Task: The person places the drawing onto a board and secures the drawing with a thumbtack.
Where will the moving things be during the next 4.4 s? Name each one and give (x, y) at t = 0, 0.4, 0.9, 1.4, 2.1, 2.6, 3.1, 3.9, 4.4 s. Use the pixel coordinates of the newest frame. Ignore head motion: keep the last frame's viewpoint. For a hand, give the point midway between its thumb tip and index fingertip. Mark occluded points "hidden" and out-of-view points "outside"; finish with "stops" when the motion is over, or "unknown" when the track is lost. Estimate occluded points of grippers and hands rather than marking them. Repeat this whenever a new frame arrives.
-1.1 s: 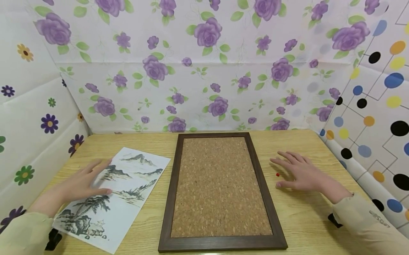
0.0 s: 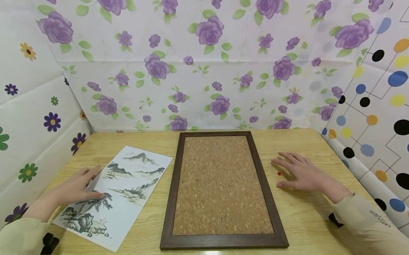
ink landscape drawing on white paper: (120, 190) (120, 190) (120, 190) (120, 190) (119, 191) (118, 191) (122, 188) (128, 183) (147, 178)
left hand: (104, 179) (101, 182) (99, 183) (95, 183) (94, 184) (90, 185) unknown
right hand: (270, 171) (269, 171) (269, 173) (271, 175) (272, 175) (273, 176) stops

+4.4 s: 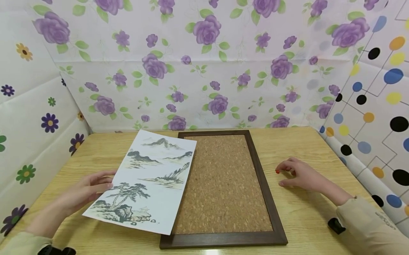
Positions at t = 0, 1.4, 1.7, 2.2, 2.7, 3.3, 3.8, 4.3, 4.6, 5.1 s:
ink landscape drawing on white paper: (146, 178) (194, 171) (203, 172) (210, 175) (213, 177) (216, 177) stops
left hand: (116, 176) (162, 174) (170, 176) (177, 176) (180, 173) (183, 174) stops
right hand: (273, 176) (274, 176) (273, 176) (273, 176) (273, 175) (274, 174) (274, 174) (274, 174) (273, 173) (272, 167)

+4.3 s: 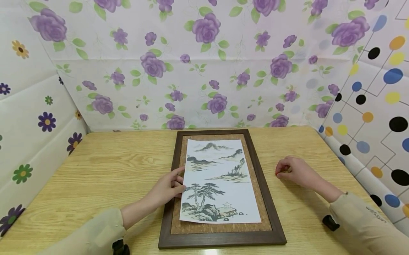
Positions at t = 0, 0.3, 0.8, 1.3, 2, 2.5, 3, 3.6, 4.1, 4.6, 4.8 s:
red thumbtack: (277, 174) (276, 173) (275, 167) (272, 164) (259, 154) (246, 146) (232, 141) (222, 139) (216, 138) stops
right hand: (273, 174) (272, 172) (271, 167) (268, 164) (255, 154) (242, 147) (230, 142) (219, 140) (214, 138) stops

